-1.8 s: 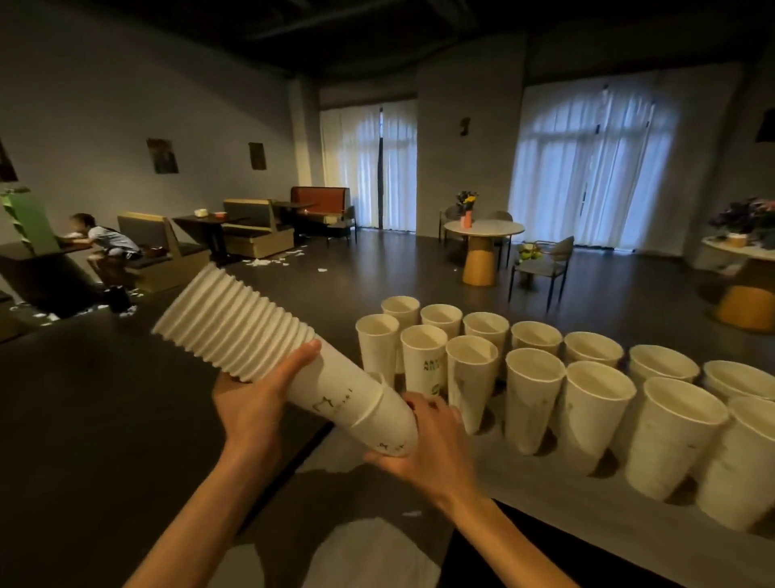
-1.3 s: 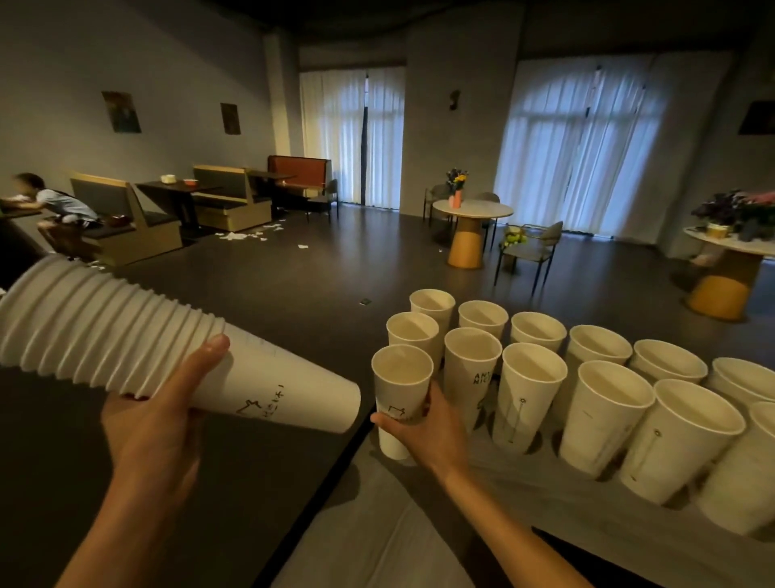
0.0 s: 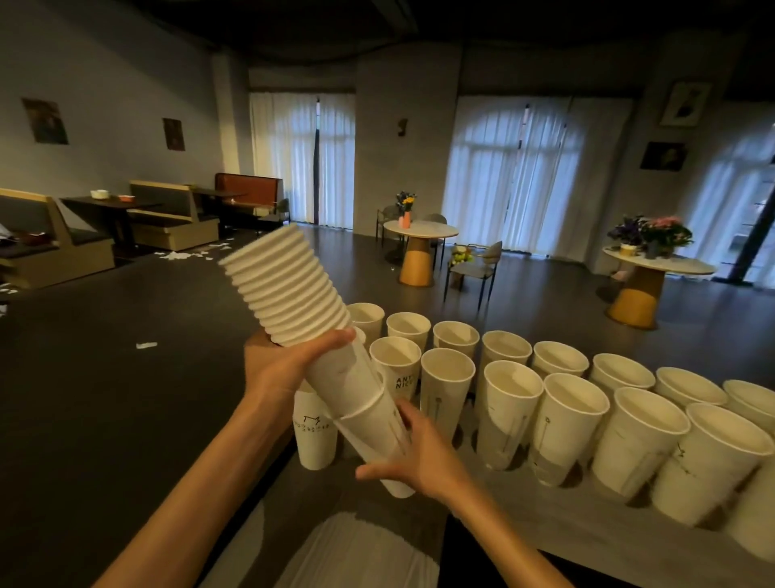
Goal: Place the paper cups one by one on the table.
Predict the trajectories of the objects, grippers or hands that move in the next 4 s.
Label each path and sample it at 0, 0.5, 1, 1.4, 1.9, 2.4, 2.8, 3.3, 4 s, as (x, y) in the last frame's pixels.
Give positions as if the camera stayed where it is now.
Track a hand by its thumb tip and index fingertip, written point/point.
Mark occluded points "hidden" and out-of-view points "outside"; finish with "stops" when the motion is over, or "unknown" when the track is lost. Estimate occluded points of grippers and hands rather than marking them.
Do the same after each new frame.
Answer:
stack of white paper cups: (309, 321) (278, 310) (417, 378) (382, 319) (338, 308) (503, 391) (514, 325) (524, 339) (653, 372)
white paper cup: hidden hidden hidden (441, 436) (433, 456) (459, 449) stops
white paper cup: hidden hidden hidden hidden hidden hidden (541, 464) (509, 469) (554, 469)
left hand: (354, 335)/(313, 310) (301, 297)/(276, 272) (431, 345)/(411, 322) (422, 331)/(390, 307) (360, 286)/(332, 280) (536, 362)/(501, 340) (567, 338)/(516, 309) (566, 331)/(516, 302) (738, 419)/(634, 358)
right hand: (353, 472)/(376, 399) (345, 454)/(378, 405) (452, 391)/(406, 410) (415, 460)/(442, 402) (402, 481)/(433, 424) (559, 427)/(488, 427) (518, 485)/(539, 422) (499, 510)/(504, 435) (628, 512)/(607, 446)

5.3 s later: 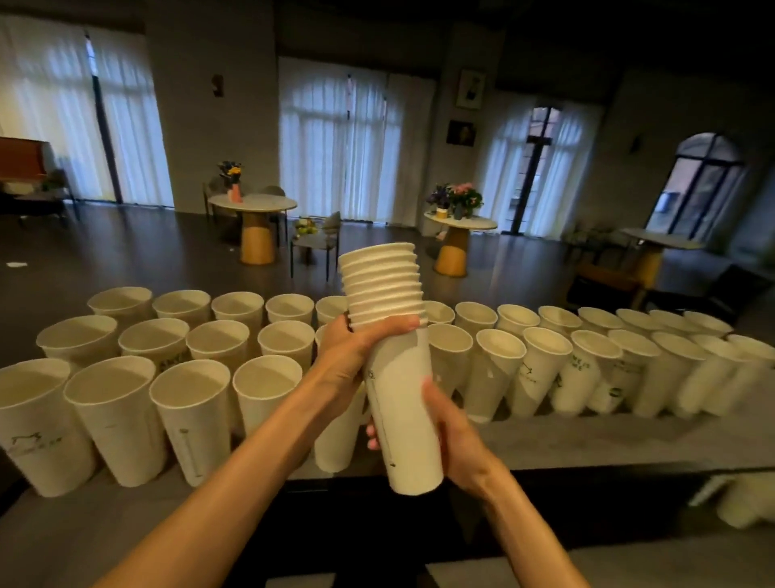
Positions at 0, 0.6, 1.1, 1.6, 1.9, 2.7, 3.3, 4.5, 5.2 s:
stack of white paper cups: (395, 367) (338, 271) (407, 280) (503, 354) (489, 291) (480, 309) (568, 353) (644, 372) (591, 314)
white paper cup with cat logo: hidden (415, 408) (405, 409) (302, 403) (302, 403) (302, 403) (302, 403) (302, 403) hidden
white paper cup with cat logo: hidden hidden hidden hidden (486, 391) (461, 419) (419, 402) stops
white paper cup with cat logo: hidden hidden hidden hidden hidden hidden (577, 432) (485, 415) (485, 415)
left hand: (417, 325)/(395, 305) (361, 260)/(338, 242) (428, 257)/(393, 239) (535, 307)/(488, 297) (532, 297)/(476, 268) (499, 273)/(469, 259) (627, 343)/(565, 312) (689, 325)/(620, 308) (636, 292)/(549, 261)
right hand: (415, 376)/(373, 397) (385, 433)/(422, 388) (388, 440)/(410, 384) (531, 366)/(473, 374) (479, 412)/(484, 360) (463, 452)/(472, 403) (577, 424)/(555, 374) (672, 373)/(600, 380) (552, 430)/(562, 382)

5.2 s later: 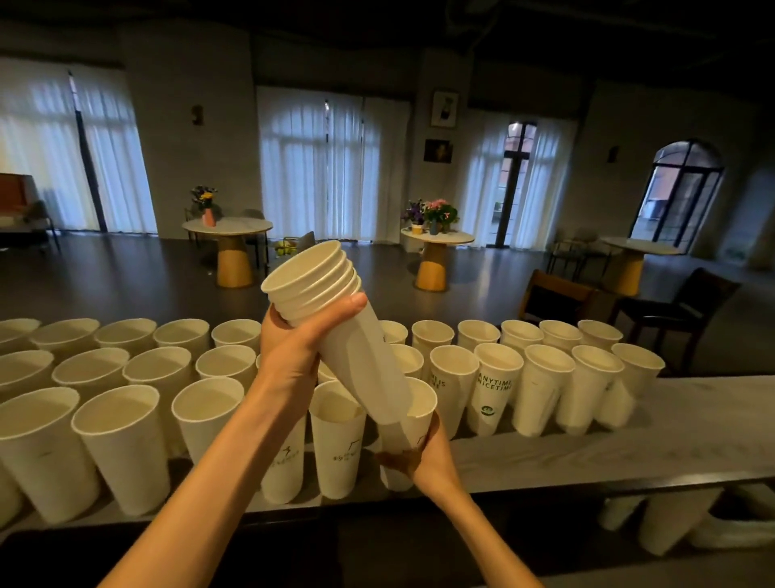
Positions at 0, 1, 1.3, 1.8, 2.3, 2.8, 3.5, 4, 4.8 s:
stack of white paper cups: (341, 331) (514, 396) (504, 335) (524, 326) (576, 385) (559, 330) (629, 385) (627, 326) hidden
white paper cup with cat logo: (404, 436) (453, 425) stops
white paper cup with green lettering: hidden hidden hidden hidden hidden hidden hidden (586, 429) (627, 420)
left hand: (358, 306)/(318, 274) (546, 355)/(496, 333) (547, 327)/(485, 297) (557, 291)/(486, 270) (609, 341)/(562, 321) (606, 302)/(520, 272) (683, 334)/(614, 317) (672, 287)/(586, 268) (753, 328)/(694, 309)
right hand: (379, 459)/(408, 404) (524, 429)/(491, 406) (473, 445)/(475, 388) (490, 459)/(478, 422) (594, 414)/(546, 393) (511, 456)/(506, 406) (649, 444)/(603, 402) (564, 465)/(555, 416) (703, 435)/(680, 395)

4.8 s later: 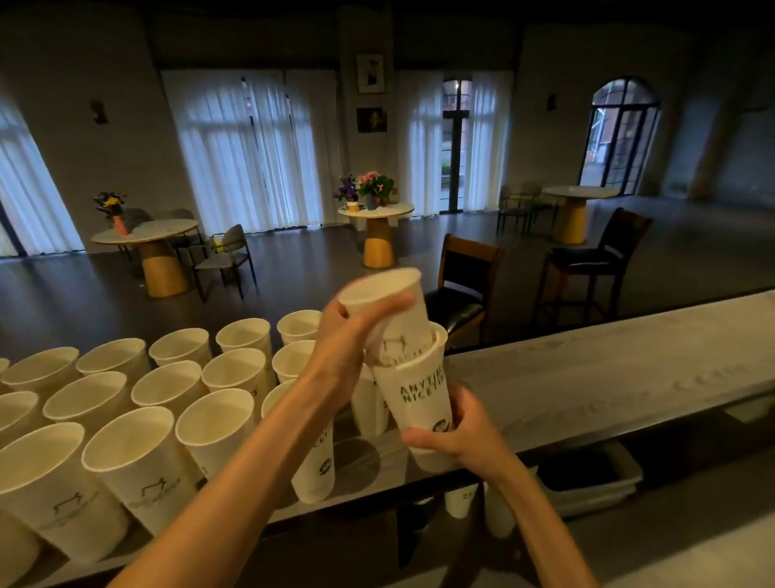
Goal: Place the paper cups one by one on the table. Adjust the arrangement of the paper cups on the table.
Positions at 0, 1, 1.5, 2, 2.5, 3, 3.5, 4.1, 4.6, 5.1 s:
white paper cup with green lettering: (418, 400) (447, 407) stops
white paper cup with cat logo: (390, 318) (384, 405) (385, 410) (382, 417) (367, 424) (369, 425) (379, 427) stops
left hand: (417, 303)/(396, 280) (416, 418)/(359, 375) (414, 450)/(373, 406) (408, 474)/(373, 436) (407, 477)/(366, 446) (402, 500)/(364, 465) (350, 479)/(353, 429) (353, 312)/(354, 304) (371, 317)/(358, 318) (369, 320)/(366, 324)
right hand: (404, 444)/(419, 385) (429, 440)/(449, 404) (428, 466)/(445, 424) (426, 472)/(448, 428) (428, 471)/(444, 427) (440, 492)/(448, 430) (493, 424)/(487, 398) (447, 308)/(449, 304) (406, 303)/(421, 314) (420, 307)/(429, 310)

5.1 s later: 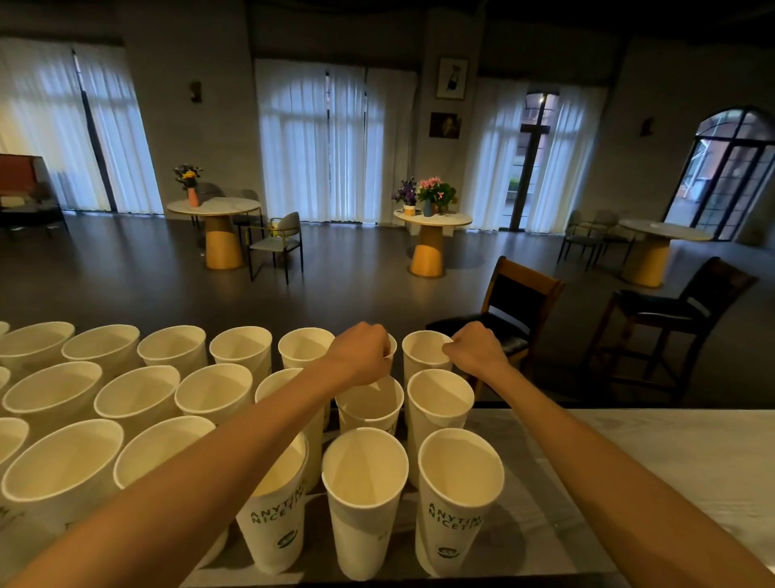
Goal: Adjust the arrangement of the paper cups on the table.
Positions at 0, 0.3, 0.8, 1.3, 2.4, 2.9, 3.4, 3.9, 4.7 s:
white paper cup with cat logo: (67, 479) (67, 479) (67, 479) (67, 479) (67, 479) (67, 479) (67, 479) (67, 479) (50, 485)
white paper cup with cat logo: (160, 455) (160, 455) (160, 455) (160, 455) (160, 455) (160, 455) (160, 455) (160, 455) (137, 487)
white paper cup with cat logo: (181, 493) (181, 493) (181, 493) (168, 510) (202, 481) (196, 495) (183, 508) (172, 520) (74, 543)
white paper cup with green lettering: (274, 515) (274, 515) (274, 515) (274, 515) (294, 477) (295, 486) (294, 491) (292, 494) (284, 498)
left hand: (386, 355)/(382, 359) (391, 354)/(384, 357) (238, 329)/(241, 329) (175, 464)/(176, 437) (211, 571)/(170, 537) (209, 582)/(177, 544) (213, 582)/(178, 551) outside/(173, 558) outside
right hand: (451, 350)/(460, 358) (451, 350)/(464, 361) (427, 314)/(435, 317) (267, 376)/(273, 376) (224, 573)/(294, 543) (238, 579)/(287, 552) (236, 578)/(287, 552) (243, 584)/(292, 558) outside/(120, 558)

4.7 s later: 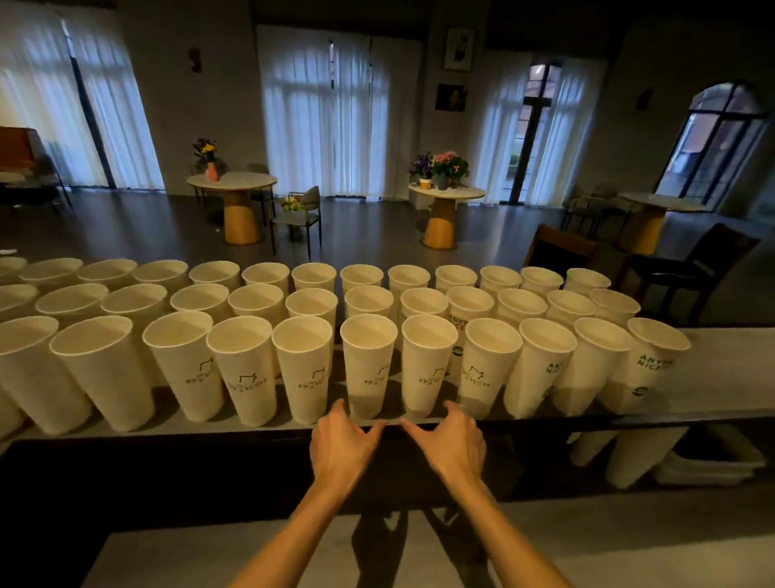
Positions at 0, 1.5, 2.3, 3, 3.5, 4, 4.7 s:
white paper cup with cat logo: (368, 365) (380, 382) (367, 370) stops
left hand: (383, 419)/(342, 396) (379, 341)/(377, 333) (364, 306)/(377, 301) (358, 311)/(367, 307) (358, 313)/(368, 309) (309, 262)/(314, 256) (243, 423)/(227, 410)
right hand: (403, 415)/(448, 397) (420, 348)/(426, 360) (403, 309)/(411, 316) (396, 309)/(405, 318) (408, 299)/(414, 299) (380, 288)/(378, 281) (269, 435)/(296, 416)

